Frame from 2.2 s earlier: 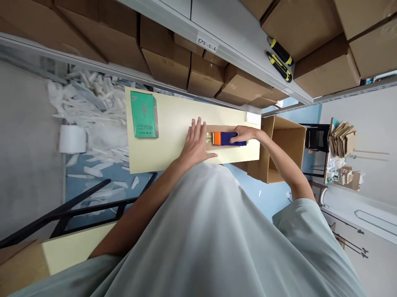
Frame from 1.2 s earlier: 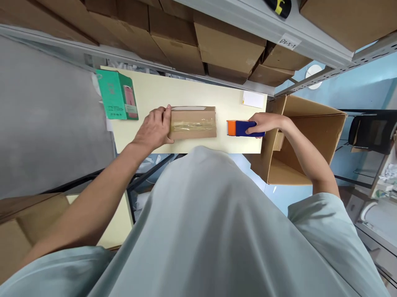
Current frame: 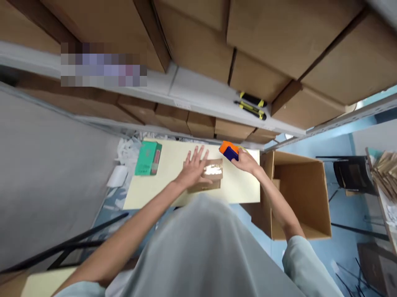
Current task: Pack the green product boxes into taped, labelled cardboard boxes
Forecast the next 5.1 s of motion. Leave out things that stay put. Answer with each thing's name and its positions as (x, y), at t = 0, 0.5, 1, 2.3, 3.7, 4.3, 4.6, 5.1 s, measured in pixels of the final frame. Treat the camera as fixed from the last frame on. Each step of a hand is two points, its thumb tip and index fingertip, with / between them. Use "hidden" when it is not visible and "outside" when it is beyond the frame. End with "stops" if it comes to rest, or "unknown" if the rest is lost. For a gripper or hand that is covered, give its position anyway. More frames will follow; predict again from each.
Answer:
orange and blue tape dispenser: (230, 152) (199, 85) (205, 92) stops
small cardboard shipping box: (207, 174) (197, 179) (197, 179) (204, 177) (193, 176) (193, 186) (193, 183) (199, 190)
left hand: (210, 180)/(209, 151) (210, 125)/(206, 102) (181, 169)/(172, 160) (192, 179)/(189, 176) (169, 180)/(174, 178) (181, 200)/(190, 181) (187, 188)/(188, 181) (175, 198)/(174, 184)
right hand: (233, 159)/(235, 154) (206, 97)/(207, 92) (214, 134)/(220, 120) (224, 171)/(224, 169) (217, 183)/(214, 183) (203, 191)/(203, 179) (199, 186)/(201, 178) (221, 187)/(221, 177)

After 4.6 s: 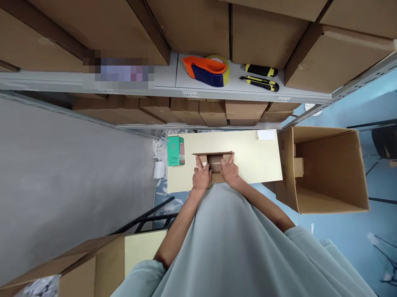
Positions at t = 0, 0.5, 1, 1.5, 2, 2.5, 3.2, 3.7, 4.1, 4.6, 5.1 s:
small cardboard shipping box: (214, 166) (221, 171) (200, 187) (124, 289) outside outside outside outside outside outside outside
left hand: (210, 171)/(210, 165) (202, 180)/(199, 168) (188, 205)/(178, 192) outside outside outside outside outside outside outside outside
right hand: (221, 168)/(221, 161) (241, 167)/(239, 159) (224, 180)/(223, 167) (146, 252)/(133, 243) (123, 282)/(107, 278) outside outside outside outside outside unknown

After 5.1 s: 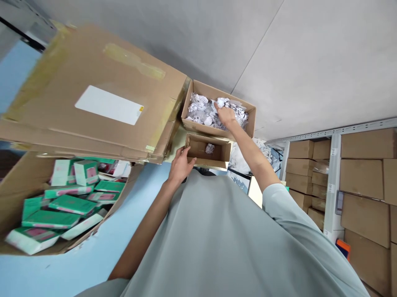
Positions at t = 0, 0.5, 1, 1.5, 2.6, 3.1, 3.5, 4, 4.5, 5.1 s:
small cardboard shipping box: (208, 151) (208, 152) (204, 153) (212, 157) (275, 231) stops
green product box: (287, 189) (287, 189) (287, 189) (287, 189) (287, 189) (287, 189) (287, 189) (287, 189) (287, 189) (279, 191)
crumpled white paper wad: (210, 148) (210, 148) (210, 148) (215, 156) (296, 247) (293, 244) hidden hidden hidden (287, 220)
crumpled white paper wad: hidden (226, 118) (211, 150) (217, 154) (275, 232) (277, 233) (265, 225) hidden hidden hidden
left hand: (194, 158)/(190, 147) (192, 156)/(188, 146) (187, 155)/(188, 145) (196, 159)/(197, 149) (272, 217)/(274, 213) (272, 227)/(271, 225) unknown

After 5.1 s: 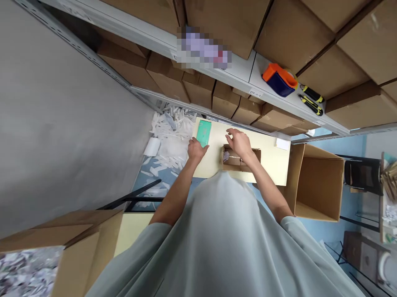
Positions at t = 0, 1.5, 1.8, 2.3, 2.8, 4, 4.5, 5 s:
small cardboard shipping box: (240, 158) (240, 158) (240, 158) (242, 158) (223, 182) outside stops
green product box: (203, 134) (242, 157) (242, 156) (246, 154) (223, 185) outside stops
left hand: (207, 146)/(196, 139) (227, 159)/(231, 152) (229, 157)/(230, 152) (221, 156)/(218, 154) (197, 185)/(198, 184) outside outside outside
right hand: (227, 135)/(225, 132) (251, 158)/(247, 153) (248, 155)/(244, 152) (258, 160)/(257, 161) (246, 167)/(246, 169) outside outside (94, 296)/(103, 287)

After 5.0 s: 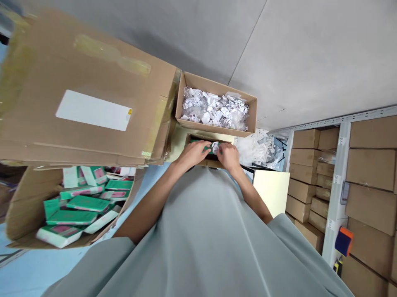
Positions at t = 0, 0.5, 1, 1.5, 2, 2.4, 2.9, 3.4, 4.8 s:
small cardboard shipping box: (207, 153) (207, 153) (207, 153) (207, 153) (207, 153) (208, 155) (232, 179) (268, 216) (276, 222)
green product box: (207, 146) (207, 146) (207, 146) (207, 146) (207, 146) (207, 153) (234, 178) (271, 217) (277, 223)
crumpled white paper wad: (215, 148) (215, 149) (215, 149) (215, 149) (215, 149) (216, 152) (243, 181) (276, 226) hidden
crumpled white paper wad: hidden hidden hidden (216, 137) (200, 145) (200, 144) (224, 165) (262, 200) hidden
left hand: (209, 149)/(214, 147) (205, 138)/(209, 133) (201, 131)/(205, 125) (213, 143)/(214, 134) (191, 148)/(196, 141) (186, 151)/(185, 151) (212, 166)/(212, 167) (258, 196)/(256, 195) (278, 219)/(273, 218)
right hand: (219, 149)/(218, 149) (217, 125)/(216, 124) unknown

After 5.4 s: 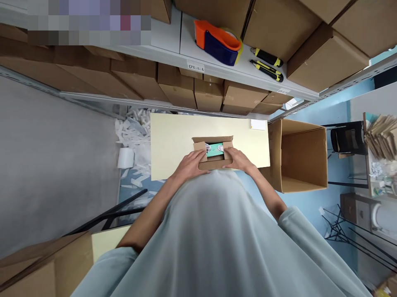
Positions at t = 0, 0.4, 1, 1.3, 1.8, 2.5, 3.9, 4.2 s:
orange and blue tape dispenser: (218, 43) (218, 43) (218, 43) (218, 43) (218, 43) (214, 40) (205, 142) (199, 158)
left hand: (210, 169)/(207, 151) (202, 153)/(192, 133) (199, 152)/(201, 151) (200, 152)/(202, 150) (196, 152)/(197, 152) (211, 64)/(218, 66) (156, 152)/(159, 127) (151, 170)/(166, 156)
right hand: (222, 167)/(222, 149) (230, 150)/(231, 136) (230, 150)/(227, 148) (229, 150)/(227, 149) (225, 152)/(222, 149) (223, 59)/(221, 44) (201, 164)/(204, 151) (214, 165)/(215, 162)

